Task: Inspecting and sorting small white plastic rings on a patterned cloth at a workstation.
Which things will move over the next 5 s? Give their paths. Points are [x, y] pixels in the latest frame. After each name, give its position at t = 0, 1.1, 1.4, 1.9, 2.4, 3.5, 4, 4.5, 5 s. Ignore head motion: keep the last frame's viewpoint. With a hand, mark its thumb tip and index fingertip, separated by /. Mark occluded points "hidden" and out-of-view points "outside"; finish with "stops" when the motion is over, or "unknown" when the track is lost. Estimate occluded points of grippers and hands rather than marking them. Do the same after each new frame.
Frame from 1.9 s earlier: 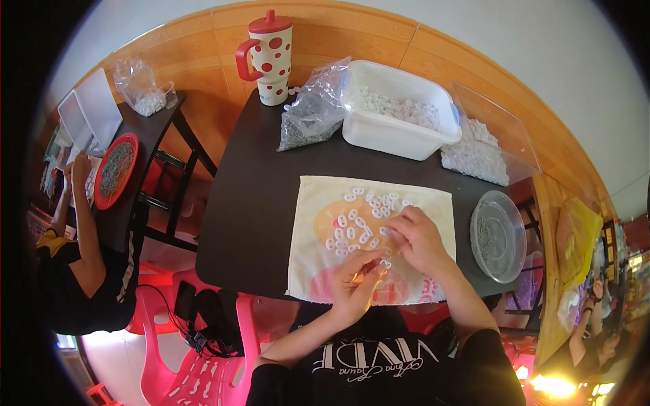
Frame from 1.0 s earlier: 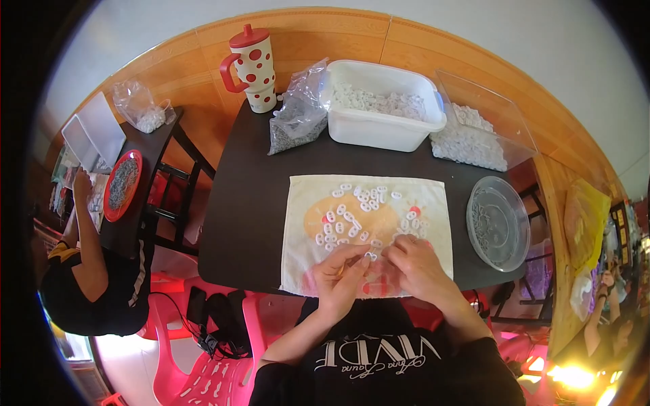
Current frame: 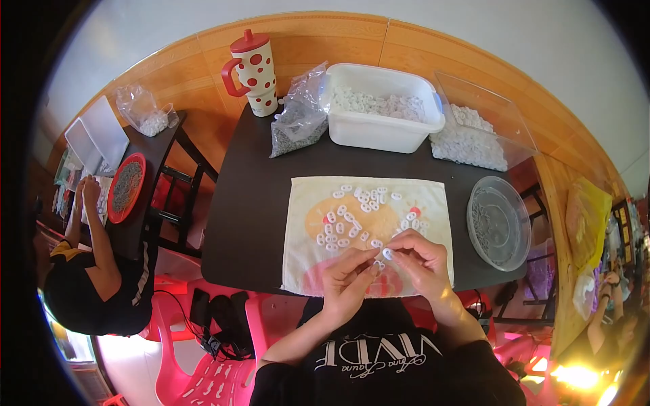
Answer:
white plastic oval base piece: [379, 265] [383, 270] [384, 277] [380, 292] [495, 111] hidden hidden hidden hidden
white plastic oval cap piece: [387, 253] [383, 267] [384, 274] [380, 289] [495, 110] hidden hidden hidden hidden
left hand: [374, 270]/[378, 250] [377, 279]/[377, 261] [378, 283]/[378, 270] [381, 297]/[379, 287] [376, 281]/[378, 263] [354, 262]/[353, 254] [347, 250]/[350, 243] [372, 249]/[374, 242] [376, 247]/[382, 230]
right hand: [393, 257]/[389, 249] [386, 274]/[383, 256] [386, 280]/[383, 264] [389, 293]/[383, 283] [496, 123]/[497, 107] [382, 249]/[378, 245] [387, 245]/[389, 241] [405, 275]/[402, 262] [413, 258]/[411, 251]

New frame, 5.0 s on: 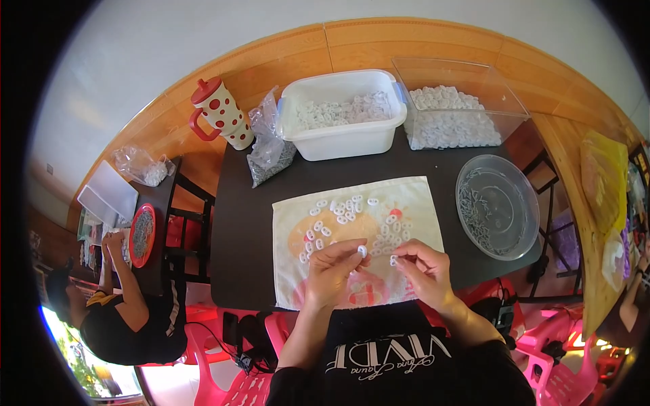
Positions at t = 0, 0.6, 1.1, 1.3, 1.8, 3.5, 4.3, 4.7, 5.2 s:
white plastic oval base piece: [363, 251] [383, 260] [382, 271] [383, 268] [380, 267] [369, 264] stops
small white plastic ring: [393, 260] [391, 261] [382, 271] [383, 268] [380, 267] hidden hidden hidden hidden
small metal pins: hidden hidden hidden hidden [479, 209] [370, 264] [369, 263] [365, 266] [361, 265]
left hand: [358, 256]/[362, 239] [379, 275]/[381, 266] [372, 271]/[375, 268] [375, 269]/[377, 267] [373, 269]/[374, 259] [365, 274]/[361, 259] stops
right hand: [398, 262]/[393, 257] [396, 266]/[396, 261] [499, 221]/[499, 216] [491, 222]/[491, 215] [487, 217]/[482, 213] [381, 266]/[373, 263] [379, 265]/[371, 262] [376, 268]/[365, 267] [371, 269]/[362, 265]

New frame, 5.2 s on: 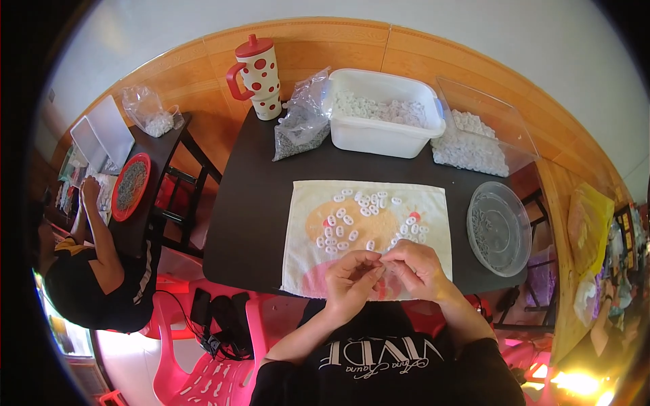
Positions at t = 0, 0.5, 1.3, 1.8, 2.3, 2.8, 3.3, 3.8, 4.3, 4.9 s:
white plastic oval base piece: [383, 260] [384, 259] [384, 261] [383, 261] [385, 264] [352, 262] [372, 266] [376, 267] [376, 267] [378, 273]
white plastic oval cap piece: [370, 245] [370, 245] [370, 245] [370, 245] [370, 245] [373, 246] [377, 248] [374, 257] [375, 262] [378, 271]
left hand: [378, 270]/[377, 255] [379, 270]/[377, 255] [378, 269]/[376, 258] [378, 269]/[376, 262] [376, 269]/[377, 261] [344, 263]/[349, 256] [363, 269]/[363, 245] [370, 272]/[371, 247] [367, 273]/[371, 255] [374, 281]/[376, 264]
right hand: [390, 263]/[386, 258] [392, 261]/[386, 253] [391, 257]/[392, 247] [391, 261]/[389, 256] [392, 261]/[393, 256] [384, 247]/[376, 240] [383, 248]/[380, 245] [382, 255]/[379, 251] [381, 271]/[378, 260] [379, 282]/[381, 264]

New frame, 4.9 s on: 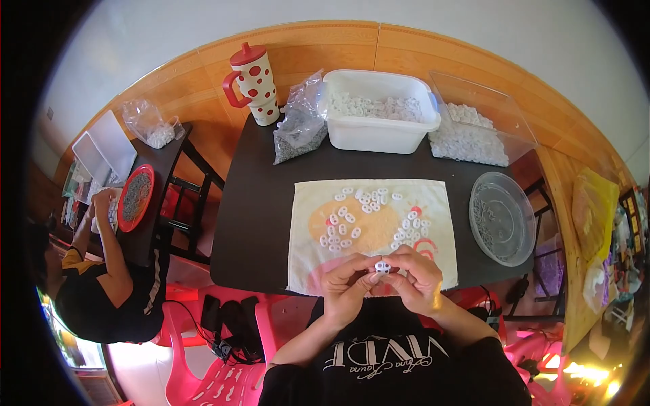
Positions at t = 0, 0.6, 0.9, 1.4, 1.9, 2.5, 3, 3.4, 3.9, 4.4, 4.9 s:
white plastic oval base piece: [382, 268] [371, 295] [372, 294] hidden hidden hidden [485, 101] hidden hidden hidden hidden
white plastic oval cap piece: [382, 266] [372, 293] [373, 292] hidden hidden hidden [486, 100] hidden hidden hidden hidden
left hand: [378, 276]/[379, 260] [369, 294]/[366, 282] [370, 294]/[367, 282] [348, 273]/[354, 268] [347, 282]/[351, 280] [346, 282]/[350, 279] [353, 277]/[357, 267] [349, 280]/[350, 274] [346, 265]/[344, 253] [358, 272]/[358, 271] [364, 270]/[363, 266]
right hand: [383, 277]/[384, 259] [376, 296]/[378, 284] [376, 297]/[379, 285] [368, 279]/[363, 274] [366, 294]/[365, 287] [361, 290]/[362, 284] [480, 121]/[482, 120] [369, 228]/[366, 223] [361, 244]/[358, 238] [448, 236]/[448, 233] [492, 225]/[490, 217]

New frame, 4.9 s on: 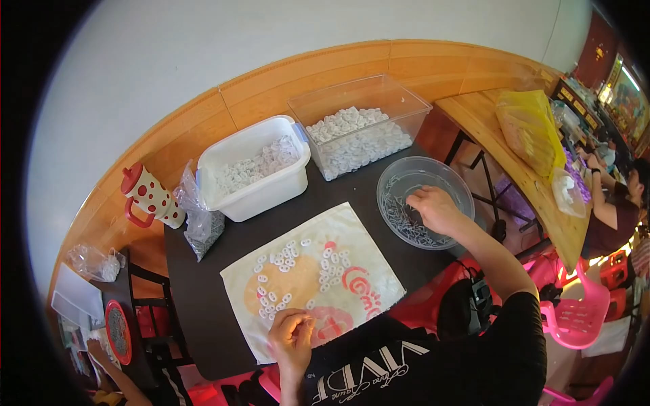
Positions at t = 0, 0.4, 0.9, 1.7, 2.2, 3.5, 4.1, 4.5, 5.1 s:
white plastic oval base piece: hidden [325, 315] [326, 316] [322, 317] [316, 304] [269, 308] [286, 302] [300, 298] [321, 290]
small metal pins: hidden hidden hidden hidden [413, 202] hidden hidden [347, 283] [333, 280]
left hand: [311, 319]/[308, 317] [323, 319]/[323, 314] [320, 317]/[322, 314] [318, 316]/[320, 312] [310, 306]/[307, 297] [262, 315]/[258, 307] [309, 283]/[309, 274] [319, 278]/[321, 272] [316, 295]/[316, 276]
right hand: [421, 210]/[415, 205] [424, 209]/[418, 203] [428, 214]/[425, 209] [416, 216]/[411, 210] [420, 207]/[412, 201] [355, 299]/[345, 294] [353, 301]/[345, 297] [356, 287]/[353, 283] [340, 283]/[336, 282]

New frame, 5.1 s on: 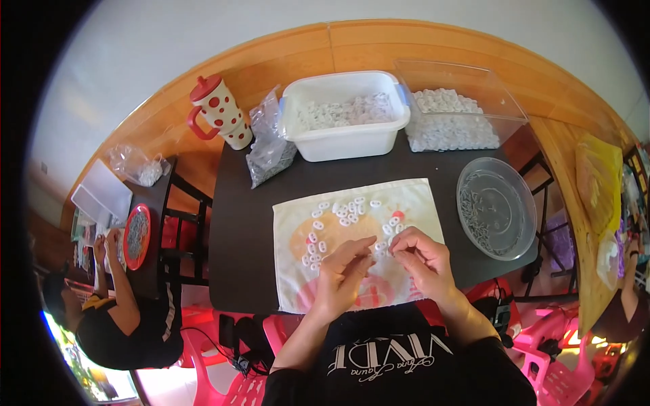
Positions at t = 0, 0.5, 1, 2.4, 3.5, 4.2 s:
white plastic oval base piece: [374, 258] [365, 271] [364, 273] [366, 281] [363, 274] [362, 273]
small metal pins: [391, 252] [367, 266] [366, 268] [367, 277] [356, 270] [355, 267]
left hand: [366, 261]/[374, 242] [362, 274]/[360, 245] [359, 277]/[357, 250] [362, 284]/[361, 258] [362, 283]/[359, 255] [360, 280]/[356, 254]
right hand: [396, 256]/[394, 254] [373, 267]/[372, 266] [374, 267]/[373, 269] [375, 277]/[373, 277] [369, 274]/[359, 270] [374, 269]/[361, 265]

